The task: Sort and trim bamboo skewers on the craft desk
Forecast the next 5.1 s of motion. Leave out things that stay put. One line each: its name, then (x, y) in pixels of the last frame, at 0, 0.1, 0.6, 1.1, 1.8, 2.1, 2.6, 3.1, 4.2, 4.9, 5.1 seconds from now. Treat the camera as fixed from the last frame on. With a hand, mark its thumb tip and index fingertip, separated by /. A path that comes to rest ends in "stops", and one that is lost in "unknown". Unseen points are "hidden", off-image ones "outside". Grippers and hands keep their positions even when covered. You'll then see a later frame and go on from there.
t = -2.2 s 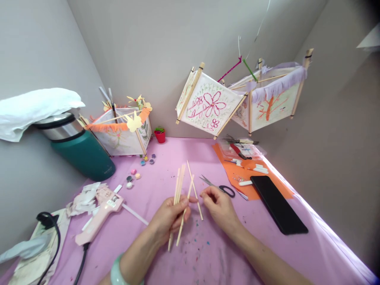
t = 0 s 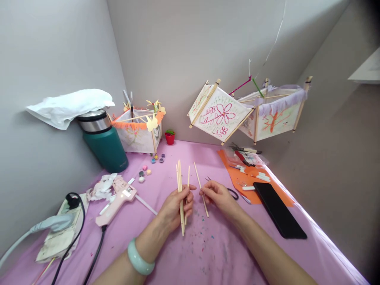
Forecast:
left hand: (190, 187)/(194, 188) (188, 185)/(194, 188) (191, 189)/(197, 187) (188, 186)/(192, 186) (188, 185)/(191, 185) (187, 185)/(191, 185) (186, 184)/(188, 183) (188, 184)/(191, 186) (192, 186)/(196, 188) (189, 184)/(192, 186) (191, 186)/(194, 188)
right hand: (203, 187)/(203, 192) (202, 191)/(203, 195) (203, 192)/(201, 191) (202, 192)/(201, 192) (196, 199)/(197, 203) (201, 193)/(198, 199) (199, 195)/(198, 196) (201, 198)/(195, 199) (205, 197)/(202, 200) (205, 190)/(202, 192) (206, 192)/(206, 196)

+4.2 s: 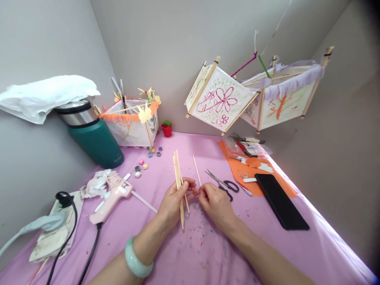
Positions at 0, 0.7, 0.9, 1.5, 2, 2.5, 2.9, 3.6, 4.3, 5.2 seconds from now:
bunch of bamboo skewers: (180, 189) (176, 188) (178, 188) (183, 194) (190, 207) stops
left hand: (188, 181)/(193, 182) (186, 179)/(189, 180) (188, 181)/(192, 183) (190, 188)/(188, 177) (194, 192)/(198, 193) (191, 191)/(194, 194) (198, 195)/(201, 198) (193, 193)/(197, 194) (185, 186)/(188, 187) outside
right hand: (203, 191)/(201, 194) (203, 184)/(200, 186) (204, 186)/(204, 190) (200, 186)/(199, 196) (197, 189)/(201, 201) (197, 186)/(198, 198) (216, 175)/(207, 176) (218, 175)/(197, 175) (220, 176)/(194, 176) (221, 174)/(201, 177)

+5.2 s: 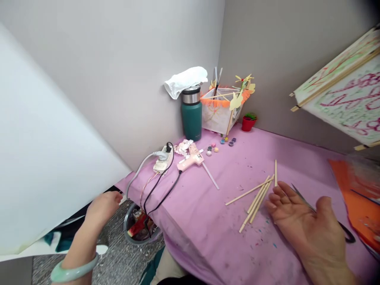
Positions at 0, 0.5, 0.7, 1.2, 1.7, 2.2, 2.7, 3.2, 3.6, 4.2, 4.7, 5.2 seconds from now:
bunch of bamboo skewers: (256, 202) (256, 202) (256, 202) (256, 199) (263, 190) (264, 204) (266, 204) (267, 208) (274, 210) (311, 207) (310, 207) (294, 210)
single bamboo skewer: hidden hidden hidden hidden hidden hidden hidden hidden hidden (292, 188) (287, 185) (282, 183)
left hand: (120, 201)/(123, 201) (147, 178)/(147, 176) (212, 191)/(215, 190) (260, 192)/(262, 191) (283, 186)/(289, 192) (285, 199)/(289, 209) (291, 206)/(293, 212) (286, 200)/(297, 219) (292, 205)/(299, 225) (292, 201)/(281, 201) (295, 204)/(280, 208) (297, 203)/(284, 206)
right hand: (326, 195)/(285, 184) (324, 194)/(285, 185) (328, 197)/(296, 190) (322, 194)/(296, 192) (303, 192)/(287, 189) (306, 191)/(295, 201) (295, 191)/(293, 204) (291, 191)/(290, 204) (290, 192)/(289, 204) (334, 194)/(313, 199) (329, 193)/(310, 196) (300, 190)/(288, 196)

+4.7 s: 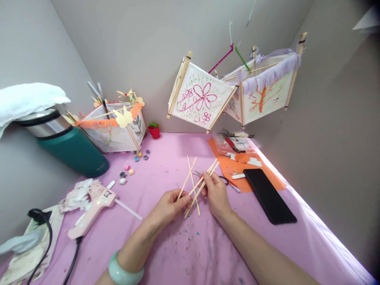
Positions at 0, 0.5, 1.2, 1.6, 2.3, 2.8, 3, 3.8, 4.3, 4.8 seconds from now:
bunch of bamboo skewers: (202, 188) (195, 198) (194, 201) (193, 200) (193, 201) (193, 201) (192, 201) (194, 198) (194, 202) (207, 191)
single bamboo skewer: (186, 180) (182, 181) (184, 182) (181, 181) (183, 182) (182, 181) (182, 182) (183, 180) (187, 186) (201, 178)
left hand: (193, 194)/(189, 202) (193, 194)/(191, 198) (191, 196)/(189, 204) (191, 194)/(189, 203) (191, 195)/(188, 204) (191, 195)/(191, 202) (190, 196)/(189, 203) (183, 196)/(183, 203) (188, 203)/(190, 208) (191, 207)/(191, 210)
right hand: (204, 172)/(200, 178) (192, 180)/(190, 188) (186, 187)/(189, 196) (187, 186)/(187, 194) (186, 187)/(188, 196) (187, 186)/(187, 195) (186, 188)/(188, 196) (190, 183)/(188, 189) (186, 190)/(186, 193) (207, 173)/(208, 181)

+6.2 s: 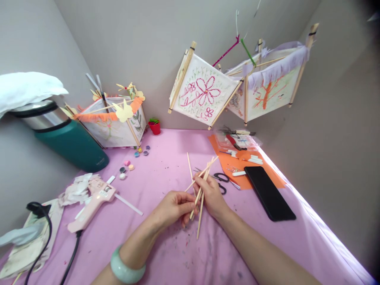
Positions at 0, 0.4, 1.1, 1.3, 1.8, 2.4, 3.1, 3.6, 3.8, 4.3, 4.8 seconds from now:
left hand: (200, 204)/(199, 210) (201, 201)/(196, 205) (198, 200)/(195, 207) (197, 198)/(195, 205) (200, 200)/(197, 207) (200, 199)/(195, 207) (200, 200)/(194, 203) (200, 200)/(193, 205) (200, 200)/(194, 205) stops

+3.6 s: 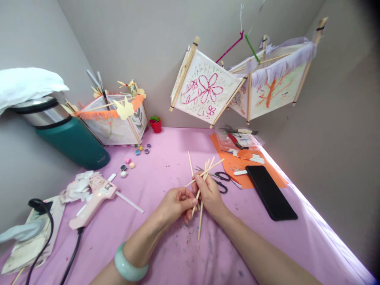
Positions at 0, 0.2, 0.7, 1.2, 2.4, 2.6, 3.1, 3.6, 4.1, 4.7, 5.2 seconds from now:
bunch of bamboo skewers: (202, 195) (202, 195) (201, 195) (200, 196) (206, 189) (200, 201) (198, 202) (211, 185) (205, 180) (206, 174) (208, 173)
left hand: (201, 199)/(194, 204) (201, 199)/(195, 204) (201, 199)/(198, 204) (202, 199)/(196, 206) (181, 181)/(182, 191) (185, 182)/(186, 189) (182, 180)/(183, 182) (182, 187)/(183, 183) (180, 182)/(184, 182) (186, 190)/(188, 184) (126, 258)/(134, 247)
right hand: (197, 176)/(194, 180) (197, 176)/(194, 180) (197, 175)/(194, 179) (197, 176)/(193, 180) (205, 169)/(202, 181) (192, 180)/(192, 194) (188, 187)/(189, 196) (207, 168)/(209, 179) (198, 184)/(201, 190) (196, 179)/(196, 183) (196, 181)/(197, 183)

